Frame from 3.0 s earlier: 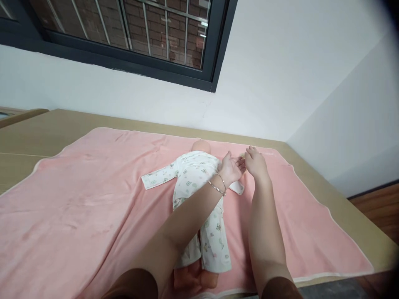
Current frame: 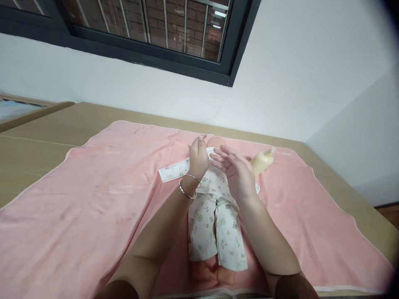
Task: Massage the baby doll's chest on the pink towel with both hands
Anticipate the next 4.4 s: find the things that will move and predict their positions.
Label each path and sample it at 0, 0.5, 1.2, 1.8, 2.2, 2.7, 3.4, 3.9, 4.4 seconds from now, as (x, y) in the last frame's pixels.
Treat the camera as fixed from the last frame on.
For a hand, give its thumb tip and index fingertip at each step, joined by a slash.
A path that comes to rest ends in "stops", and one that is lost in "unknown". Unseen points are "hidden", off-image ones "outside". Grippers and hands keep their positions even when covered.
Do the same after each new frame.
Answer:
left hand: (200, 136)/(208, 135) (208, 149)/(212, 150) (208, 151)/(211, 155) (210, 155)/(210, 153) (213, 159)/(212, 156) (218, 164)/(213, 158) (217, 165)/(212, 157) (216, 166)/(212, 159) (216, 165)/(214, 163)
right hand: (230, 153)/(220, 147) (213, 163)/(212, 153) (212, 164)/(216, 153) (217, 158)/(221, 155) (218, 159)/(221, 154) (221, 160)/(222, 161) stops

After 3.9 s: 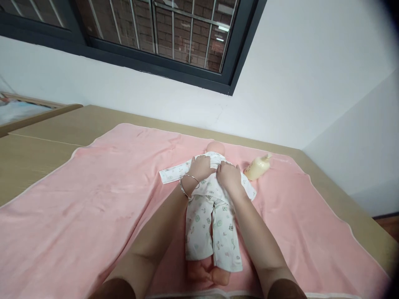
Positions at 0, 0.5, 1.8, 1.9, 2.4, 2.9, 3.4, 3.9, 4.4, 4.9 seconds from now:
right hand: (220, 165)/(219, 167) (219, 165)/(219, 167) (218, 163)/(220, 160) (218, 163)/(220, 160) (218, 163)/(220, 160) (219, 163)/(220, 161) (219, 163)/(221, 158) (219, 162)/(220, 161) (220, 165)/(220, 166) (218, 163)/(221, 161)

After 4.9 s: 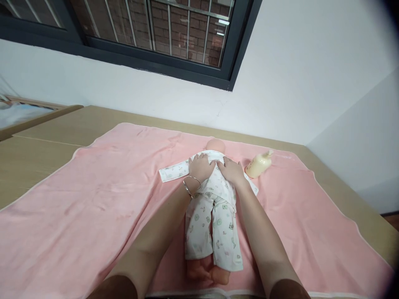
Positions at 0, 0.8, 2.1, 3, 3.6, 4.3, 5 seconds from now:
left hand: (214, 160)/(209, 157) (214, 160)/(209, 157) (214, 161)/(214, 161) (215, 160)/(211, 155) (214, 159)/(210, 153) (206, 152)/(208, 150) (207, 152)/(208, 151)
right hand: (218, 161)/(221, 159) (218, 161)/(222, 158) (219, 162)/(218, 160) (219, 160)/(220, 155) (219, 160)/(221, 155) (212, 162)/(213, 153) (227, 154)/(227, 145)

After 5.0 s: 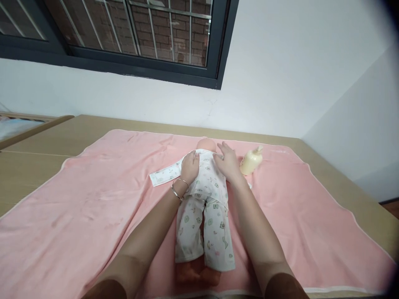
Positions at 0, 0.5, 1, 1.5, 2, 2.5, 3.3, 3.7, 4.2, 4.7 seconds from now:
left hand: (196, 153)/(198, 151) (232, 151)/(247, 155) (239, 152)/(250, 153) (216, 159)/(228, 161) (193, 140)/(212, 142) (217, 151)/(225, 147) (191, 139)/(200, 140) (197, 148)/(202, 153) (186, 146)/(198, 152) (192, 149)/(198, 152)
right hand: (215, 154)/(216, 144) (252, 146)/(255, 140) (248, 148)/(251, 145) (236, 147)/(241, 140) (189, 165)/(195, 147) (213, 153)/(213, 133) (206, 155)/(200, 152) (201, 163)/(208, 154) (203, 163)/(213, 155) (202, 162)/(210, 153)

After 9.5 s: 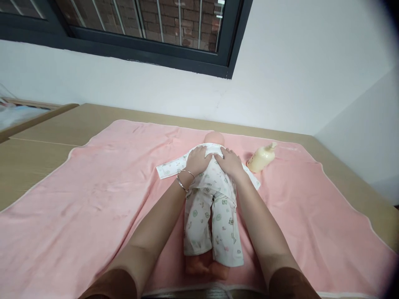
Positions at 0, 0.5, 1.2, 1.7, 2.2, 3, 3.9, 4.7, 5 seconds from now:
left hand: (210, 153)/(208, 148) (210, 155)/(208, 154) (211, 154)/(207, 154) (210, 154)/(207, 151) (210, 153)/(208, 151) (212, 160)/(212, 158) (213, 158)/(211, 158) (211, 150)/(211, 148) (208, 142)/(212, 144)
right hand: (216, 153)/(220, 149) (215, 156)/(218, 156) (220, 154)/(221, 156) (219, 155)/(222, 156) (219, 153)/(218, 154) (217, 160)/(218, 160) (216, 158)/(219, 159) (218, 151)/(220, 147) (209, 155)/(211, 145)

